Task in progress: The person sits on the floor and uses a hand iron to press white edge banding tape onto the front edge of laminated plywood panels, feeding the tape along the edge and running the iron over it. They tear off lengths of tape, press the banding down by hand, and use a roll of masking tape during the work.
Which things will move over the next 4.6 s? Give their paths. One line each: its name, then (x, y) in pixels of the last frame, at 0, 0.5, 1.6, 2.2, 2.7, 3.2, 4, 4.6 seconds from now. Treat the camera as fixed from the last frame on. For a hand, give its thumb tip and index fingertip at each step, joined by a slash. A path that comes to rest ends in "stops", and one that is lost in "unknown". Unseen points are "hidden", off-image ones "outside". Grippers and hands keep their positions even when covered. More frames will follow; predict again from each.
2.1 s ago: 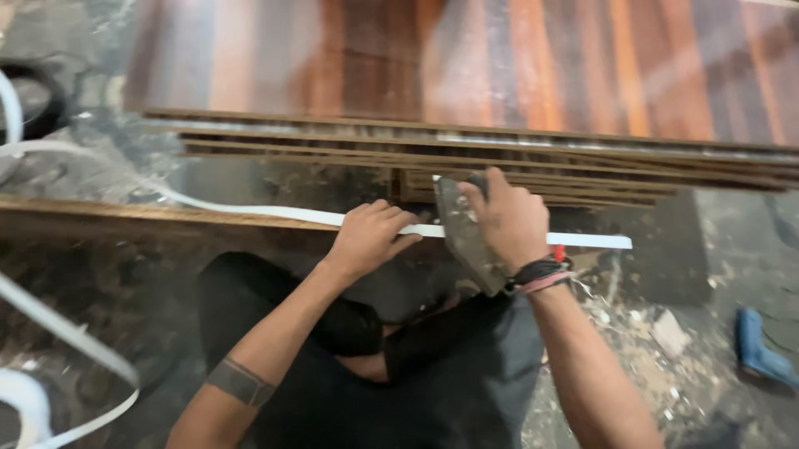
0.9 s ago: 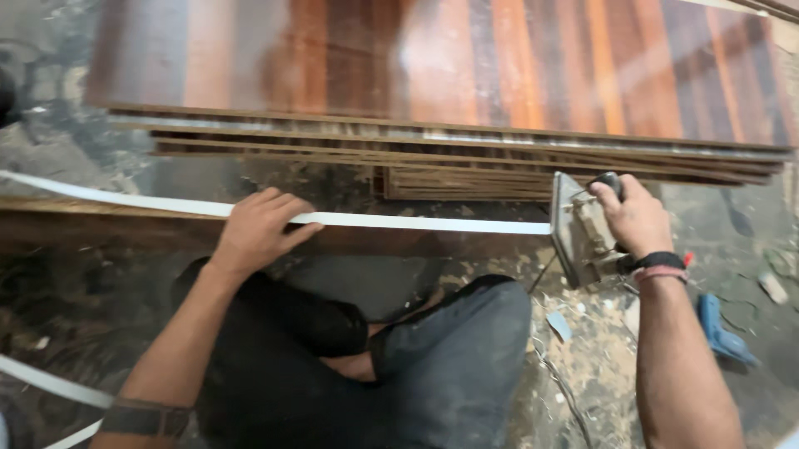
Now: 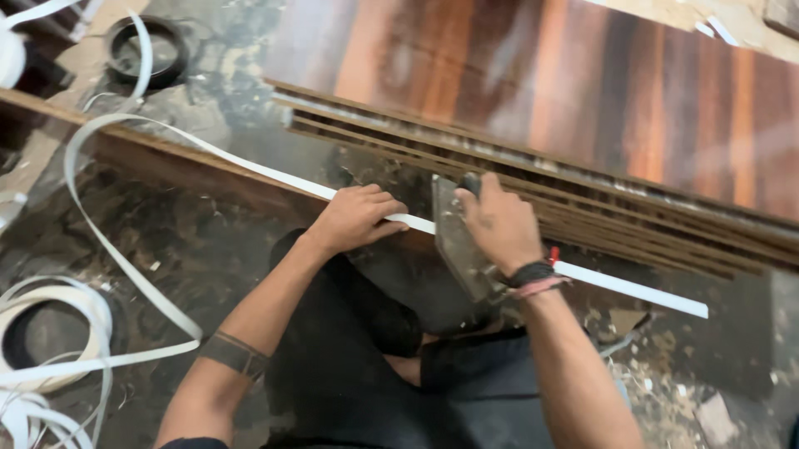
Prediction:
metal hand iron with black handle: (464, 237) (427, 225) (420, 230) (421, 225) (421, 225) (415, 223) (423, 220) (429, 219)
white edge banding strip: (325, 193) (302, 187) (305, 194) (302, 188) (302, 187) (300, 186) (310, 187) (310, 186)
long laminated plywood panel: (277, 200) (255, 196) (268, 207) (268, 204) (266, 202) (258, 196) (272, 198) (276, 199)
left hand: (403, 227)/(400, 214) (379, 220)/(372, 207) (378, 226)/(368, 211) (377, 222)/(371, 204) (379, 217)/(372, 204) (377, 218)/(371, 199) stops
right hand: (461, 191)/(484, 190) (417, 179)/(441, 178) (410, 186)/(436, 183) (411, 181)/(437, 180) (412, 179)/(438, 178) (406, 180)/(433, 180) (415, 181)/(442, 178) (423, 178)/(447, 173)

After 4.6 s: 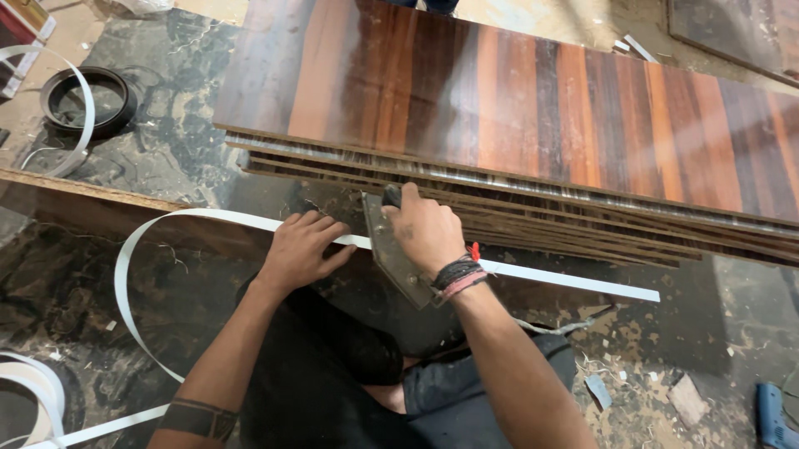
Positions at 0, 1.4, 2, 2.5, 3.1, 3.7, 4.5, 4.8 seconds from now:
metal hand iron with black handle: (397, 247) (640, 289) (647, 293) (653, 293) (595, 285) (436, 256) (661, 295) (569, 280)
long laminated plywood panel: (240, 243) (249, 247) (266, 246) stops
right hand: (386, 208)/(409, 202) (651, 240)/(674, 252) (659, 247)/(678, 258) (664, 247)/(682, 256) (600, 244)/(618, 248) (424, 219)/(445, 209) (671, 247)/(693, 258) (572, 234)/(594, 238)

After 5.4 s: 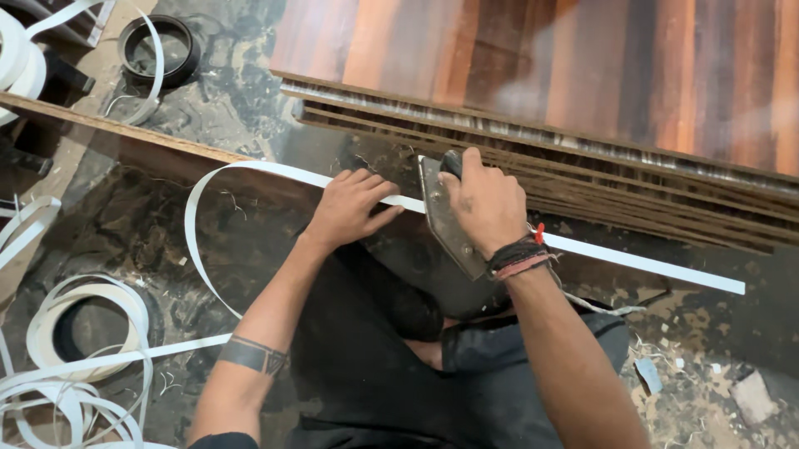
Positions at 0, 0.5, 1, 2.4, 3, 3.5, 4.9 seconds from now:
metal hand iron with black handle: (454, 216) (487, 224) (572, 242) (580, 244) (758, 395) (628, 369) hidden
white edge banding strip: (325, 182) (325, 181) (449, 196) (396, 208) (393, 210) (395, 214) (452, 222)
long laminated plywood panel: (300, 197) (300, 196) (326, 210) (344, 208) (336, 209) (351, 215) (366, 221)
left hand: (401, 209)/(393, 192) (400, 210)/(395, 193) (476, 211)/(470, 193) (395, 215)/(393, 201) (387, 217)/(388, 201) (389, 222)/(391, 203) (452, 229)/(447, 216)
right hand: (442, 176)/(470, 164) (478, 183)/(507, 167) (577, 199)/(610, 196) (579, 207)/(605, 197) (755, 374)/(777, 370) (620, 349)/(637, 346) (531, 240)/(534, 235)

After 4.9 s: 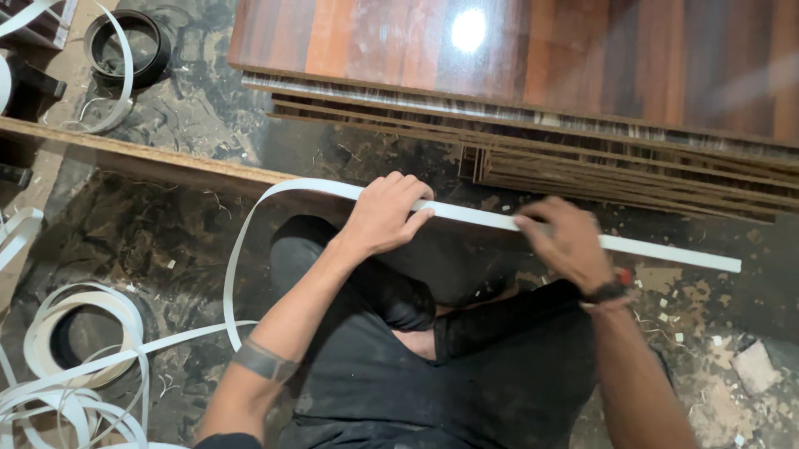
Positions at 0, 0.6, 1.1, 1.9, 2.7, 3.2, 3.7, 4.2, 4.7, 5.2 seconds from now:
white edge banding strip: (431, 207) (418, 205) (422, 207) (417, 209) (391, 208) (438, 216) (402, 207) (422, 211) (395, 204) (386, 207)
long laminated plywood panel: (337, 212) (336, 203) (347, 203) (347, 213) (345, 215) (370, 213) (349, 212) (351, 211) (350, 210) (338, 213)
left hand: (431, 214)/(426, 201) (416, 188)/(401, 192) (423, 190)/(414, 189) (506, 227)/(517, 167) (436, 220)/(438, 204) (446, 232)/(433, 204) (439, 228)/(431, 203) (507, 239)/(511, 225) (461, 221)/(466, 203) (421, 225)/(411, 209)
right hand: (513, 221)/(517, 215) (588, 203)/(599, 212) (668, 207)/(666, 205) (637, 234)/(645, 204) (428, 220)/(428, 186) (730, 203)/(699, 189) (430, 200)/(443, 153) (696, 226)/(717, 195) (687, 227)/(695, 199) (425, 220)/(433, 173)

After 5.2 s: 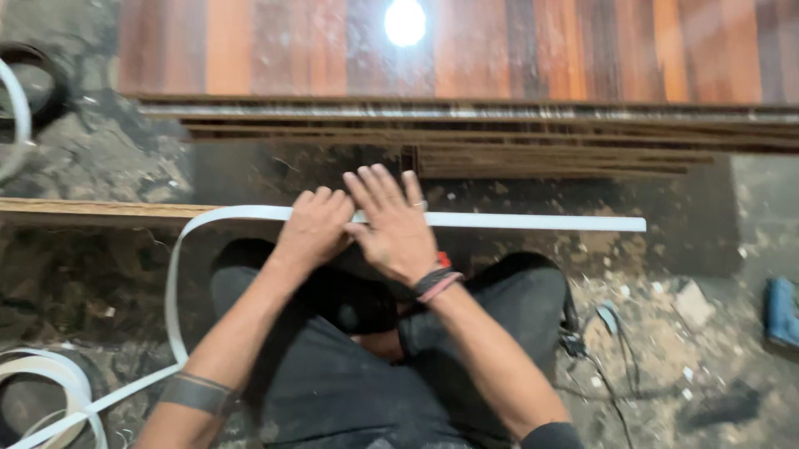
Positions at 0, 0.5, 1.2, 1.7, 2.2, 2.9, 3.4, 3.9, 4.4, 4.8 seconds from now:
white edge banding strip: (318, 216) (358, 223) (358, 222) (360, 222) (323, 214) (318, 201) (320, 189) (326, 200) (379, 207) (429, 212)
long laminated plywood panel: (265, 231) (274, 236) (275, 236) (278, 235) (274, 230) (338, 228) (464, 230) (503, 237) (538, 232) (542, 234)
left hand: (359, 228)/(345, 213) (367, 234)/(347, 220) (367, 233)/(344, 224) (369, 233)/(348, 222) (365, 226)/(353, 211) (287, 212)/(290, 203) (210, 201)/(217, 193) (176, 198)/(177, 177) (235, 206)/(237, 169) (531, 236)/(537, 219)
right hand: (359, 223)/(358, 175) (680, 172)/(653, 161) (643, 217)/(653, 219) (616, 186)/(612, 184) (353, 210)/(350, 155) (464, 223)/(478, 208) (563, 218)/(570, 203) (563, 220)/(566, 210) (555, 223)/(562, 211) (556, 227)/(567, 207)

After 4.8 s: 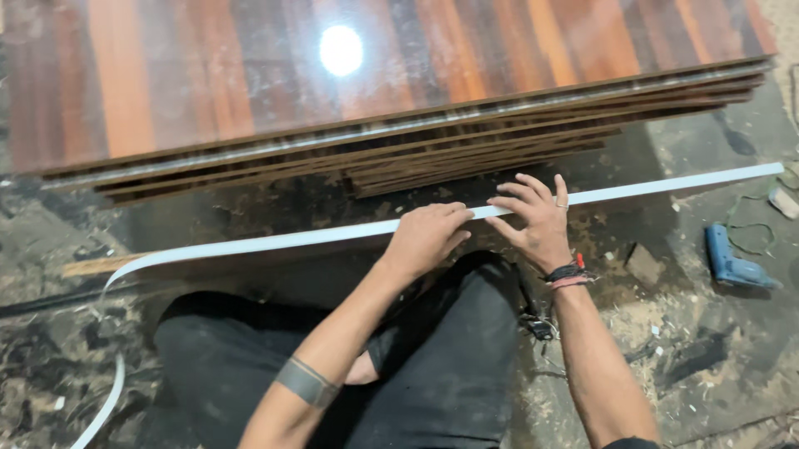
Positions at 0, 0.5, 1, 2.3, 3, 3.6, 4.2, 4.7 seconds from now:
metal hand iron with black handle: (533, 312) (531, 291) (592, 288) (428, 219) (581, 205) (358, 231) (559, 199) (459, 217)
white edge banding strip: (368, 229) (391, 227) (387, 226) (303, 239) (303, 242) (234, 246) (315, 236) (316, 239)
long laminated plywood panel: (477, 228) (480, 226) (478, 226) (454, 231) (445, 233) (434, 233) (451, 232) (429, 238)
left hand: (466, 233)/(467, 215) (467, 224)/(467, 218) (467, 223)/(464, 218) (383, 235)/(375, 231) (384, 234)/(377, 230) (306, 242)/(299, 241) (301, 250)/(306, 240) (299, 251)/(306, 242)
right hand: (490, 219)/(494, 199) (515, 269)/(521, 265) (614, 247)/(610, 248) (422, 174)/(444, 172) (589, 148)/(604, 155) (347, 187)/(375, 182) (572, 154)/(579, 163) (464, 175)/(476, 167)

